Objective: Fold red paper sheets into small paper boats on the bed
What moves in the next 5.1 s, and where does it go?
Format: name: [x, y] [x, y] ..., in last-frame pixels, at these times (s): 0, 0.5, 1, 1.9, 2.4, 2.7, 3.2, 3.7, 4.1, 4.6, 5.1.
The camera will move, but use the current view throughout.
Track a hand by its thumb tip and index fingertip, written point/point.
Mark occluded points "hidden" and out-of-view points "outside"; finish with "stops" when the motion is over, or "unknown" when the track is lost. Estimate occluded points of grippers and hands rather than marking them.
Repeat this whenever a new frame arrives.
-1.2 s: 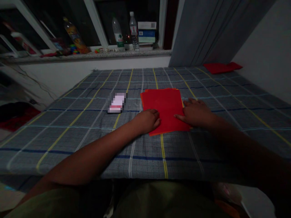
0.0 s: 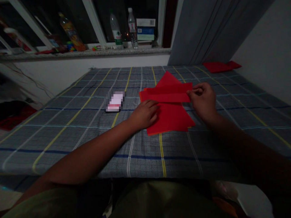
folded red paper sheet: [167, 90] [163, 113] [165, 115] [163, 112] [164, 112] [164, 112] [164, 110] [162, 110] stops
left hand: [156, 114]/[160, 109] [162, 121]/[163, 107] [153, 118]/[161, 120] [151, 112]/[147, 116] [150, 112]/[146, 115] [150, 113]/[147, 114] [152, 111]/[153, 108] [152, 111]/[153, 108] [152, 111]/[155, 109] [157, 116]/[161, 112] [158, 117]/[161, 111]
right hand: [188, 91]/[190, 87] [165, 116]/[163, 114] [175, 115]/[167, 110] [172, 110]/[171, 113] [178, 116]/[185, 117] [185, 116]/[183, 116] [176, 108]/[176, 107] [163, 122]/[160, 109] [163, 123]/[160, 110] [163, 120]/[160, 108] [164, 120]/[161, 109]

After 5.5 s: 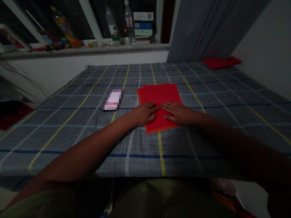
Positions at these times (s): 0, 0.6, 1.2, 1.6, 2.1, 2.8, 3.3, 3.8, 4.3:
left hand: [156, 115]/[160, 107] [156, 115]/[158, 108] [155, 116]/[159, 110] [151, 116]/[154, 112] [138, 110]/[132, 112] [145, 110]/[149, 100] [143, 107]/[147, 102] [144, 107]/[145, 106] [147, 109]/[146, 109]
right hand: [164, 118]/[159, 108] [170, 113]/[169, 105] [176, 102]/[177, 98] [164, 120]/[161, 112] [164, 120]/[161, 113] [167, 111]/[165, 99] [174, 104]/[168, 97] [175, 105]/[169, 105] [176, 105]/[170, 103]

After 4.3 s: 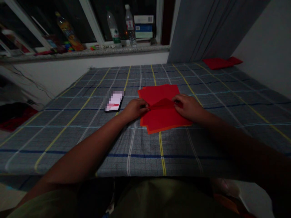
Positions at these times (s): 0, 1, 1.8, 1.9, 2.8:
right hand: [177, 105]/[171, 104] [180, 103]/[177, 102] [177, 106]/[174, 104] [177, 105]/[174, 103] [175, 106]/[173, 108]

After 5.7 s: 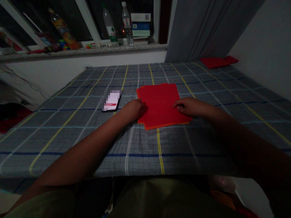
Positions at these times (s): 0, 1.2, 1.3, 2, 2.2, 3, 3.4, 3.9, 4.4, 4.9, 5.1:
folded red paper sheet: [160, 106] [159, 100] [159, 100] [159, 99] [159, 99] [158, 97] [159, 98] [157, 97] [157, 96] [158, 101] [159, 100]
right hand: [178, 109]/[173, 109] [173, 103]/[172, 99] [173, 103]/[173, 100] [172, 103]/[174, 105] [172, 103]/[174, 103] [169, 100]/[175, 99] [170, 101]/[172, 100] [172, 103]/[168, 101] [176, 102]/[172, 99] [172, 105]/[173, 105] [172, 106]/[174, 106]

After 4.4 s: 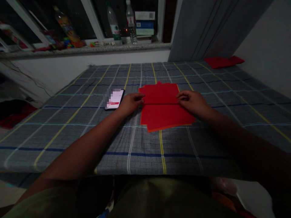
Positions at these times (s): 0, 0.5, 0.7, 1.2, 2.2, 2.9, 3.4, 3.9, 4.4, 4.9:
folded red paper sheet: [160, 96] [161, 100] [161, 100] [161, 97] [162, 99] [162, 100] [163, 100] [165, 101] [167, 99] [166, 102]
left hand: [144, 102]/[145, 98] [146, 105]/[146, 103] [146, 104]/[146, 103] [145, 102]/[148, 102] [146, 105]/[148, 103] [146, 106]/[150, 102] [148, 107]/[152, 104] [162, 114]/[159, 102] [167, 115]/[162, 97] [167, 115]/[167, 96]
right hand: [178, 102]/[175, 98] [175, 105]/[176, 105] [174, 106]/[177, 105] [173, 102]/[175, 102] [176, 103]/[175, 101] [175, 102]/[176, 100] [178, 101]/[183, 104] unknown

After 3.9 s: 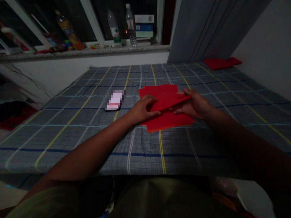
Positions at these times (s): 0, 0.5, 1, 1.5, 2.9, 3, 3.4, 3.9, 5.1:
folded red paper sheet: [165, 102] [166, 100] [166, 103] [160, 103] [160, 98] [160, 98] [160, 100] [160, 102] [164, 113]
left hand: [161, 114]/[159, 103] [166, 116]/[161, 98] [166, 116]/[166, 97] [163, 114]/[162, 94] [150, 99]/[152, 96] [150, 99]/[152, 96] [148, 101]/[151, 96] [154, 105]/[151, 103] [159, 120]/[165, 112]

